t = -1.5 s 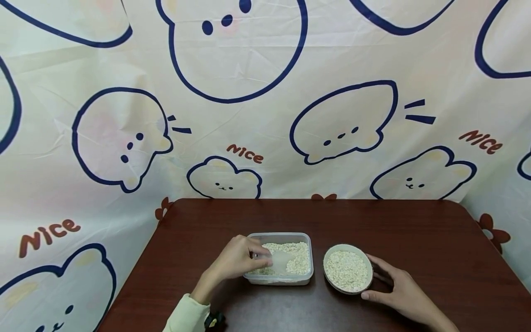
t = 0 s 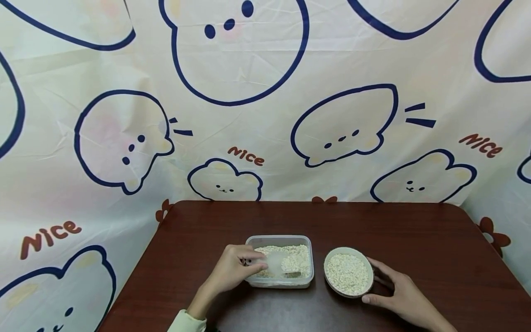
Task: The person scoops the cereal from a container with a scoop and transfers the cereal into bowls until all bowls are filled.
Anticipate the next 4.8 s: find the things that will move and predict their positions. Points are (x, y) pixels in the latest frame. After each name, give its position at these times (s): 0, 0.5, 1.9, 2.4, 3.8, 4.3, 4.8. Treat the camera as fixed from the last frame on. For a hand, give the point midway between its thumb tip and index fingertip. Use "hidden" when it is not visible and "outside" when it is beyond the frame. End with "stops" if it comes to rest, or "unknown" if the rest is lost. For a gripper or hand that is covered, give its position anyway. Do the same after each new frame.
translucent plastic scoop: (276, 262) (276, 254) (311, 244) (327, 250) (331, 255) (336, 255) (329, 255)
left hand: (263, 263) (257, 257) (293, 245) (310, 250) (314, 253) (320, 252) (313, 254)

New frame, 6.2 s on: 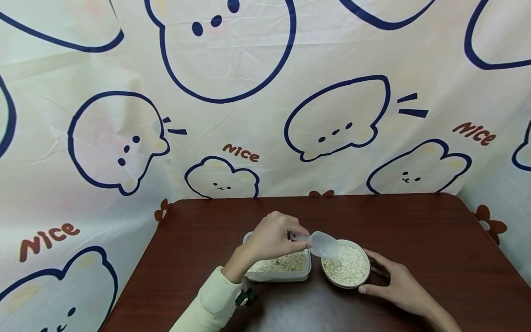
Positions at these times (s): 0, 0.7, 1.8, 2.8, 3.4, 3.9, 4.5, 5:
translucent plastic scoop: (322, 243) (286, 235) (266, 242) (281, 246) (286, 249) (286, 249) (276, 242) (279, 236)
left hand: (306, 244) (269, 237) (249, 243) (269, 248) (271, 251) (272, 251) (259, 245) (260, 239)

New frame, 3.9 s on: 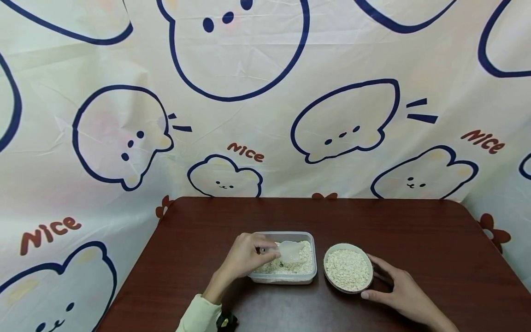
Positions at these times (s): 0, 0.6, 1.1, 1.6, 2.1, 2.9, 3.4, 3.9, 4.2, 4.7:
translucent plastic scoop: (289, 251) (279, 244) (283, 237) (309, 240) (328, 249) (329, 245) (329, 246) (314, 242) (296, 237) (275, 239)
left hand: (275, 252) (261, 246) (263, 240) (292, 241) (311, 249) (312, 244) (311, 244) (294, 241) (275, 238) (256, 239)

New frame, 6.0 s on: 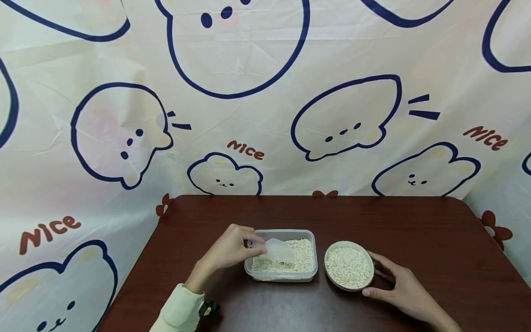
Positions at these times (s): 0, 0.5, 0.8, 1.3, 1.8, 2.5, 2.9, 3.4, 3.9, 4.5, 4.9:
translucent plastic scoop: (275, 249) (286, 251) (288, 253) (288, 253) (284, 249) (274, 238) (284, 237) (313, 241) (331, 244) stops
left hand: (262, 249) (272, 252) (275, 256) (275, 256) (269, 250) (256, 240) (265, 238) (295, 241) (314, 244) stops

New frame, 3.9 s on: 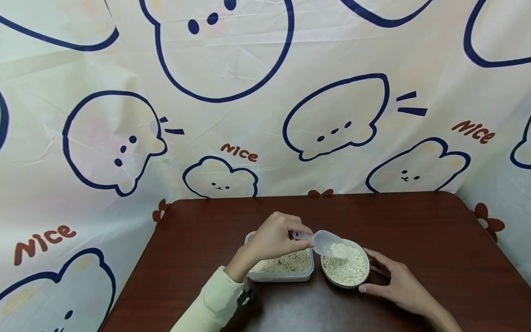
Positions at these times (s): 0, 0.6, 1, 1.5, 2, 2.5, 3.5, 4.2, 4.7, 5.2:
translucent plastic scoop: (325, 243) (323, 242) (324, 242) (326, 245) (326, 250) (311, 238) (282, 235) (264, 242) (272, 247) (282, 247)
left hand: (308, 243) (307, 241) (308, 241) (311, 244) (310, 250) (295, 240) (264, 238) (249, 243) (259, 248) (270, 249)

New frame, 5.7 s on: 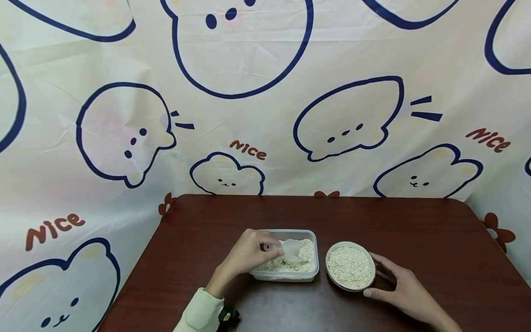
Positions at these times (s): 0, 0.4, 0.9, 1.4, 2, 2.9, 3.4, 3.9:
translucent plastic scoop: (290, 248) (289, 247) (283, 238) (313, 241) (332, 248) (308, 232) (282, 238) (278, 249)
left hand: (279, 252) (273, 247) (266, 240) (297, 241) (318, 247) (289, 235) (265, 240) (262, 248)

